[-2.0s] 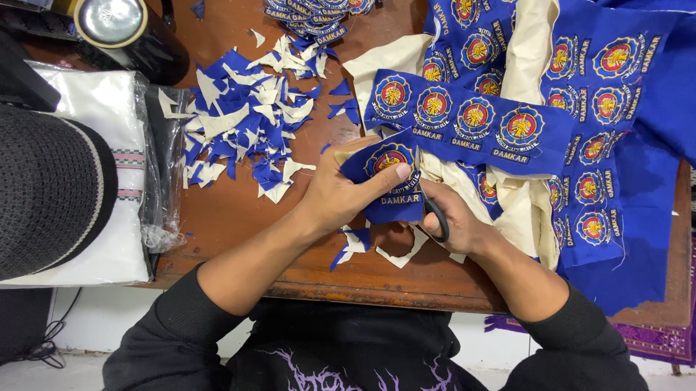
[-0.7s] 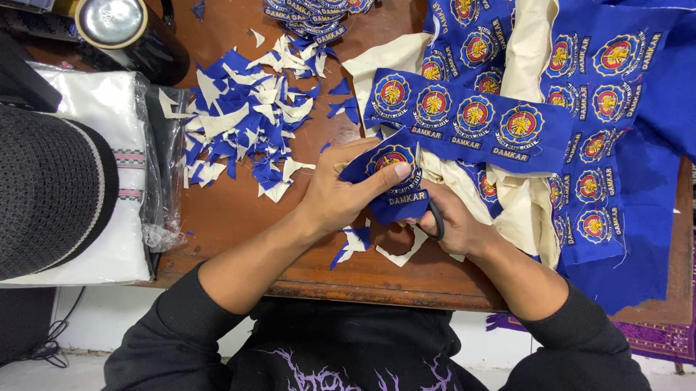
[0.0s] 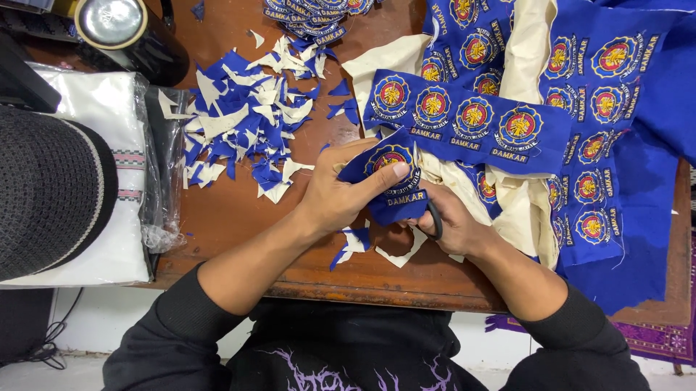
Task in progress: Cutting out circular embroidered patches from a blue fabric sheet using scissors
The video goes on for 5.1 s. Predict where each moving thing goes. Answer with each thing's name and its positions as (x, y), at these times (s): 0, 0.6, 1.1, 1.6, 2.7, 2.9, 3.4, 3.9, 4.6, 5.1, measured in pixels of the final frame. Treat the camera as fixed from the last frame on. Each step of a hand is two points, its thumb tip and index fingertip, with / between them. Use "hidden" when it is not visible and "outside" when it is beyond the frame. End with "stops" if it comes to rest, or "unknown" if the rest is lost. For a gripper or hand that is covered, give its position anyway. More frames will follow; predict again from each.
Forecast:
black-handled scissors: (430, 207) (430, 208) (424, 203) (424, 204) (418, 197) (419, 197) (418, 197) (417, 197) (425, 200) (423, 199)
left hand: (401, 166)/(396, 179) (399, 166)/(398, 176) (397, 161)/(393, 166) (401, 161)/(394, 171) (400, 153)/(395, 154) (400, 155)/(396, 149) (399, 158)/(397, 154) (398, 156)/(395, 155) (411, 171)/(408, 170) (403, 166)/(401, 167)

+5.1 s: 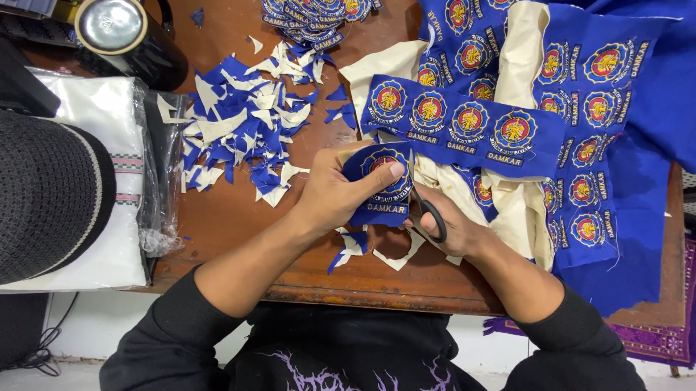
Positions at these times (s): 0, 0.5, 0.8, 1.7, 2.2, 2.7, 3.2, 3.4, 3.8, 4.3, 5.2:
left hand: (399, 169)/(398, 170) (400, 169)/(399, 169) (399, 169)/(396, 174) (397, 162)/(394, 166) (401, 168)/(398, 178) (400, 168)/(396, 180) (400, 167)/(396, 177) (410, 168)/(406, 180) (409, 166)/(405, 179) (410, 167)/(406, 183) (401, 163)/(400, 179)
right hand: (427, 213)/(393, 216) (426, 215)/(395, 214) (423, 214)/(383, 200) (421, 210)/(386, 207) (422, 220)/(384, 194) (422, 218)/(385, 197) (423, 218)/(382, 201) (423, 213)/(388, 220) (420, 209)/(398, 224) stops

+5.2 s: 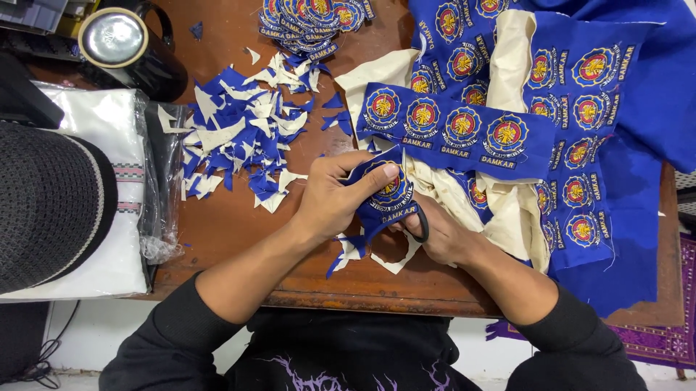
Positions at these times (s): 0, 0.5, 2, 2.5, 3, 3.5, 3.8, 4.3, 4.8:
blue fabric piece with one embroidered emblem: (384, 188) (385, 188) (389, 157) (373, 154) (363, 141) (391, 162) (371, 163) (361, 161) (372, 170)
black-handled scissors: (418, 216) (417, 216) (419, 193) (403, 195) (400, 202) (415, 208) (407, 201) (401, 197) (404, 206)
left hand: (394, 167)/(393, 182) (394, 169)/(393, 179) (386, 163)/(388, 147) (375, 146)/(368, 140) (381, 162)/(375, 158) (419, 175)/(408, 160) (404, 174)/(395, 173) (392, 166)/(388, 180) (393, 175)/(391, 186)
right hand: (410, 212)/(397, 226) (407, 212)/(396, 227) (410, 195)/(392, 205) (396, 209)/(394, 215) (394, 209)/(396, 227) (385, 233)/(397, 240) (389, 218)/(408, 232) (390, 219)/(405, 225) (398, 232)/(392, 220)

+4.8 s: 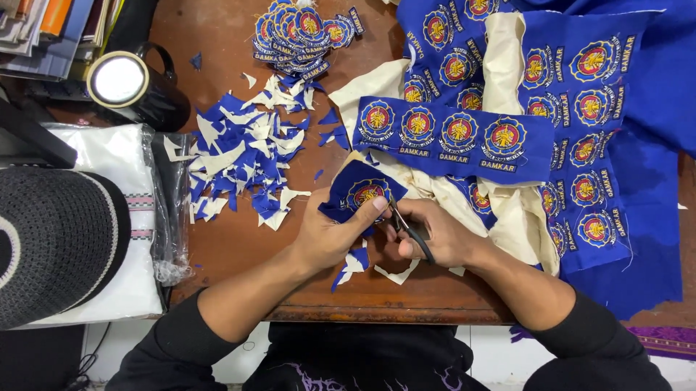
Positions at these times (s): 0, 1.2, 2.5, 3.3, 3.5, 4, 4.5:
left hand: (385, 197)/(384, 207) (388, 204)/(391, 192) stops
right hand: (394, 251)/(391, 235) (406, 254)/(390, 249) (405, 248)/(396, 249) (402, 251)/(386, 247) (403, 251)/(387, 252) (401, 253)/(385, 256) (401, 249)/(383, 251)

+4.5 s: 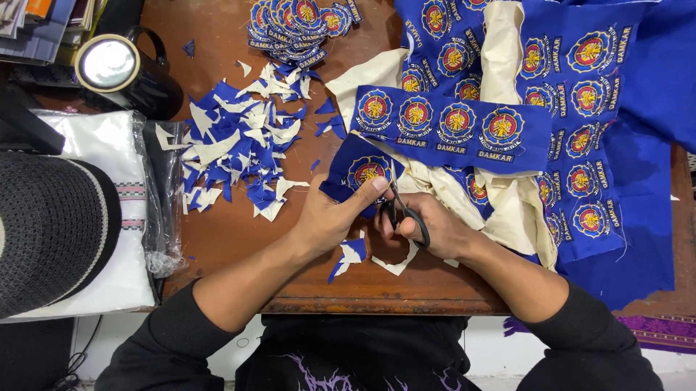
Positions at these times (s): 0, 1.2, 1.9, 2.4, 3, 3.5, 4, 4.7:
blue fabric piece with one embroidered emblem: (362, 173) (366, 180) (366, 175) (366, 189) stops
left hand: (386, 181)/(388, 176) (389, 181)/(387, 204) (376, 172)/(378, 171) (380, 183)/(380, 176) (380, 182)/(380, 170) stops

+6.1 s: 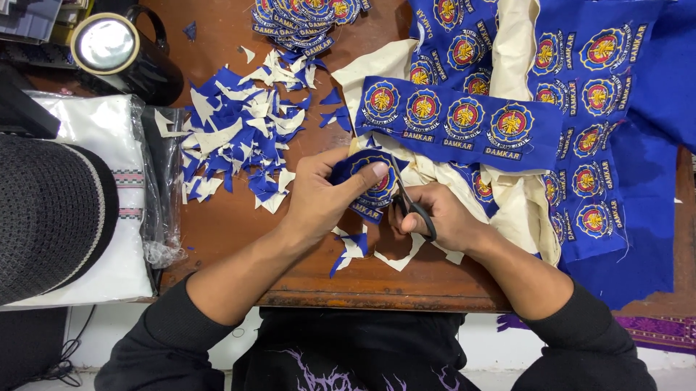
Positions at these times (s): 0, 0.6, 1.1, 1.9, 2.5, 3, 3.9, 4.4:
blue fabric piece with one embroidered emblem: (368, 179) (373, 178) (375, 155) (364, 168) (368, 179) stops
black-handled scissors: (405, 198) (410, 196) (416, 186) (403, 195) (405, 200) stops
left hand: (384, 168)/(382, 161) (384, 165)/(381, 153) (390, 163)/(384, 148) (388, 167)/(381, 172) (389, 180)/(386, 180) (389, 180)/(386, 178) (387, 177)/(382, 176) (390, 180)/(383, 183)
right hand: (392, 227)/(397, 232) (398, 226)/(399, 232) (404, 209)/(402, 222) (389, 216)/(395, 228) (404, 225)/(386, 226) (402, 227)/(387, 228) (403, 225)/(396, 234) (410, 228)/(391, 232)

